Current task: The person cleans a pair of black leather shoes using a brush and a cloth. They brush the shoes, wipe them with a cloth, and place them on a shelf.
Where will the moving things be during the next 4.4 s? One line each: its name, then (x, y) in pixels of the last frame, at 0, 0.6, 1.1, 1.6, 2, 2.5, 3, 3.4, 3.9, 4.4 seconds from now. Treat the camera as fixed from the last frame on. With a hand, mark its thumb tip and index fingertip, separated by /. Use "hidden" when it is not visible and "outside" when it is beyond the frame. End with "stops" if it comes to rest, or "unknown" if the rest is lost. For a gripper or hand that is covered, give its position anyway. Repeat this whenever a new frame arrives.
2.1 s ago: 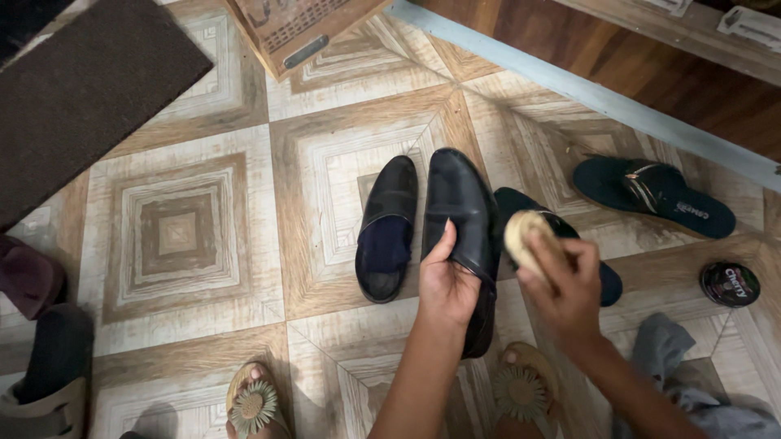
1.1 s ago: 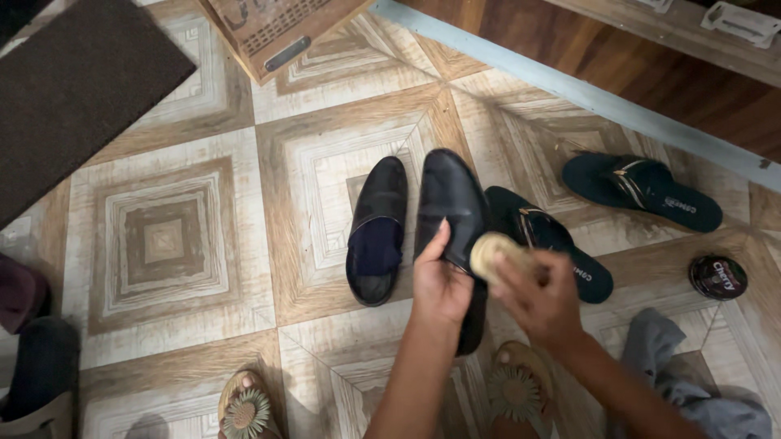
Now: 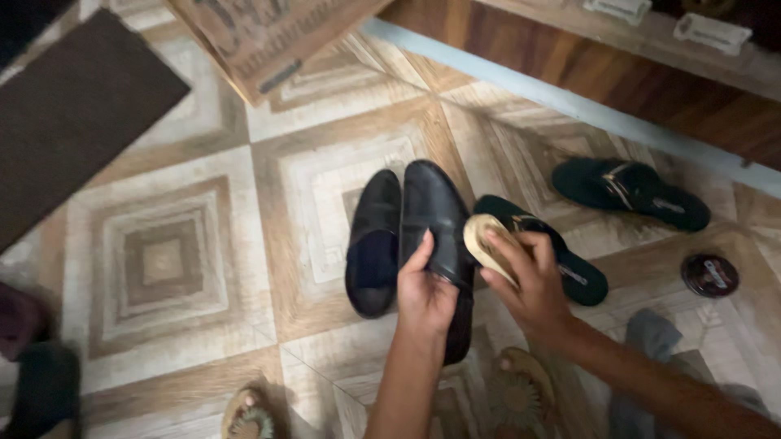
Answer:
black leather shoe: (438, 244) (401, 241) (418, 229) (437, 239) (435, 234) (431, 241) (427, 234) (414, 231) (418, 222) (435, 246)
wooden shoe brush: (492, 250) (461, 251) (467, 259) (492, 218) (485, 248) (487, 231) (485, 226) (461, 214) (436, 250) (475, 227)
left hand: (428, 236)/(439, 225) (389, 230)/(399, 217) (375, 224)/(421, 205) (380, 230)/(431, 203) (375, 228)/(427, 200) (372, 234)/(418, 199) (370, 228)/(418, 201) (356, 230)/(412, 202) (359, 229)/(419, 209) (390, 237)/(437, 214)
right hand: (482, 275)/(490, 235) (461, 281)/(459, 234) (466, 285)/(462, 245) (481, 247)/(489, 204) (477, 274)/(483, 233) (477, 255)/(487, 213) (472, 251)/(485, 210) (446, 243)/(453, 200) (432, 274)/(428, 237) (462, 250)/(467, 209)

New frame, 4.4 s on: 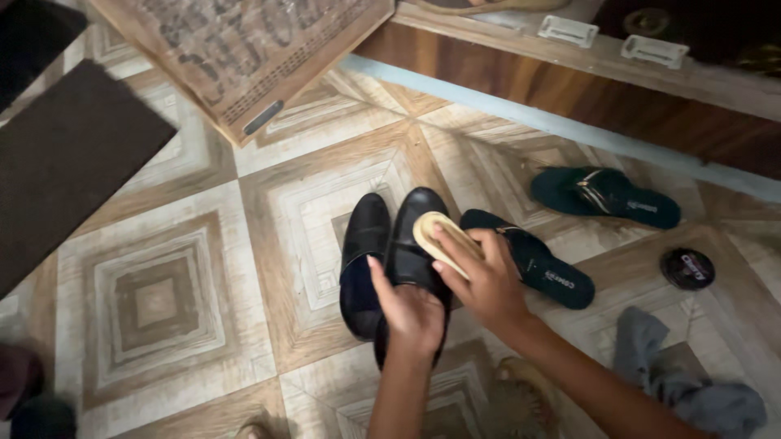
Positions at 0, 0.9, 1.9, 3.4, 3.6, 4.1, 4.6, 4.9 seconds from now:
black leather shoe: (414, 265) (398, 259) (406, 260) (332, 266) (293, 274) (290, 284) (297, 277) (299, 274)
wooden shoe brush: (447, 244) (418, 260) (429, 275) (341, 251) (299, 258) (276, 250) (277, 259) (280, 257)
left hand: (369, 259)/(413, 233) (345, 261)/(395, 231) (395, 251)/(406, 242) (315, 253)/(332, 235) (274, 263)/(292, 244) (253, 273)/(278, 245) (260, 267)/(283, 241) (267, 266)/(287, 241)
right hand: (437, 267)/(438, 228) (414, 287)/(407, 250) (470, 279)/(470, 247) (355, 283)/(325, 241) (314, 288)/(282, 249) (284, 278)/(256, 244) (290, 286)/(261, 255) (294, 283)/(266, 254)

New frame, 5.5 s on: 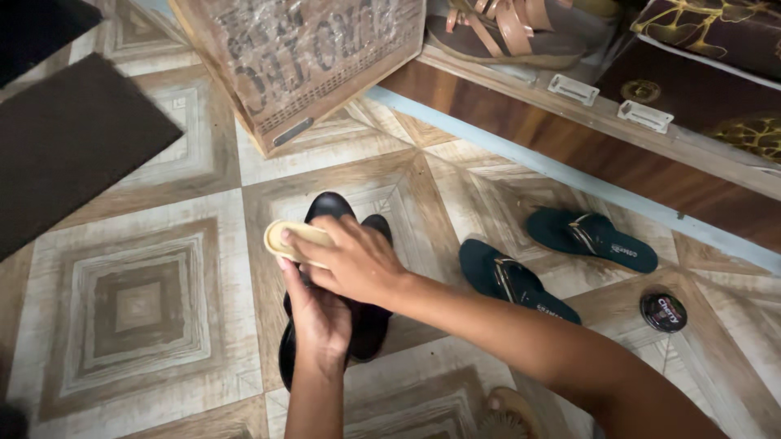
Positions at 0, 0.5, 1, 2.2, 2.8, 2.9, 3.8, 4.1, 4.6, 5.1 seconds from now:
black leather shoe: (317, 278) (316, 276) (344, 279) (431, 262) (479, 286) (467, 271) (405, 308) (421, 317) (458, 310) (436, 258)
wooden shoe brush: (300, 244) (310, 261) (342, 234) (423, 248) (465, 202) (454, 256) (434, 292) (422, 299) (385, 322) (489, 259)
left hand: (277, 265)/(308, 238) (282, 259)/(318, 237) (288, 263)/(331, 238) (344, 249)/(415, 223) (371, 249)/(451, 234) (362, 258)/(434, 236) (462, 313)/(459, 272) (475, 313)/(470, 271) (485, 319)/(482, 273) (424, 279)/(433, 260)
right hand: (313, 271)/(290, 243) (324, 286)/(303, 266) (341, 265)/(316, 239) (423, 279)/(406, 248) (461, 235)/(449, 204) (447, 288)/(433, 261) (454, 325)/(429, 304) (434, 331)/(412, 321) (408, 350)/(376, 342) (487, 278)/(485, 250)

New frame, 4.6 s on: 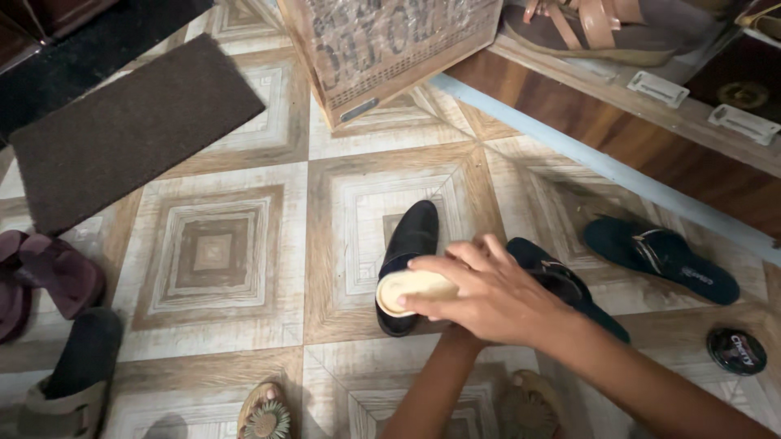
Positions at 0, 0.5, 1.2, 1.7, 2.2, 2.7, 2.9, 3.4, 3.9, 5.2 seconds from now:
black leather shoe: (494, 293) (473, 230) (435, 215) (476, 309) (469, 313) (451, 303) stops
black leather shoe with blue lining: (408, 260) (408, 260) (408, 260) (408, 260) (408, 260) (408, 260) (416, 256) (399, 244) hidden hidden
wooden shoe brush: (419, 291) (537, 250) (527, 308) (561, 294) (552, 295) (553, 295) (553, 296) (550, 295) (382, 106) (220, 238)
left hand: (525, 315)/(529, 267) (465, 261)/(478, 243) (397, 210)/(423, 193) (456, 287)/(478, 275) (454, 294)/(472, 285) (413, 255)/(420, 256) (403, 247)/(414, 249) (388, 239)/(400, 240) (287, 217)/(296, 147) (163, 299)/(161, 257)
right hand: (437, 324)/(407, 308) (532, 270)/(535, 240) (534, 297)/(545, 282) (571, 279)/(583, 266) (560, 280)/(572, 264) (560, 280)/(572, 264) (560, 284)/(572, 266) (558, 278)/(564, 259) (381, 150)/(370, 86) (233, 271)/(199, 252)

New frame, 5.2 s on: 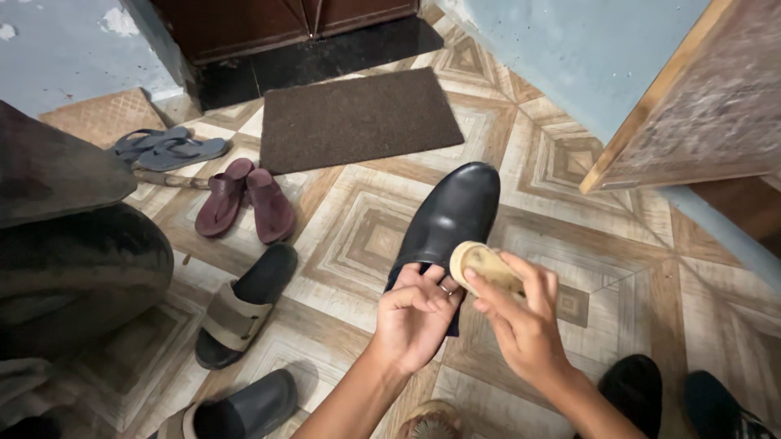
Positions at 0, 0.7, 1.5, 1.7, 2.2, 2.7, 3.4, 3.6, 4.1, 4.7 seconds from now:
black leather shoe with blue lining: (442, 244) (439, 276) (442, 288) (439, 279) (445, 277) (434, 278) (419, 244) (414, 238) (388, 216) (395, 247)
wooden shoe brush: (486, 271) (536, 224) (414, 275) (480, 266) (507, 264) (462, 264) (475, 230) (455, 293) (439, 310) (496, 258)
left hand: (429, 305)/(431, 265) (480, 339)/(472, 261) (485, 354)/(495, 307) (479, 353)/(481, 305) (477, 340)/(484, 288) (482, 345)/(477, 306) (384, 244)/(406, 255) (379, 242)/(409, 238) (353, 230)/(382, 210) (418, 261)/(424, 245)
right hand: (478, 303)/(468, 277) (530, 249)/(523, 220) (436, 294)/(392, 300) (479, 293)/(454, 279) (501, 293)/(477, 273) (472, 296)/(442, 275) (466, 253)/(469, 218) (456, 296)/(467, 260) (444, 307)/(454, 276) (484, 282)/(489, 258)

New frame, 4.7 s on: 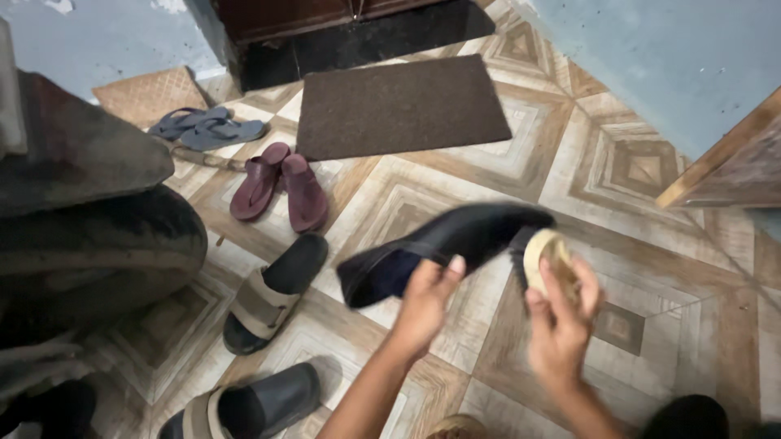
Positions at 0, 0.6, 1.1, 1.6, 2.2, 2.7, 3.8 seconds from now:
black leather shoe with blue lining: (439, 248) (472, 280) (481, 280) (466, 277) (455, 269) (460, 285) (464, 310)
wooden shoe brush: (547, 268) (514, 291) (519, 300) (509, 310) (511, 308) (494, 284) (531, 277)
left hand: (458, 263)/(465, 246) (481, 326)/(500, 275) (463, 320)/(480, 278) (445, 308)/(435, 305) (434, 293)/(436, 292) (458, 331)/(469, 286) (479, 361)/(481, 295)
right hand: (530, 292)/(539, 267) (509, 319)/(498, 295) (514, 319)/(507, 295) (494, 334)/(492, 310) (497, 329)/(505, 302) (496, 312)/(475, 290) (525, 306)/(512, 279)

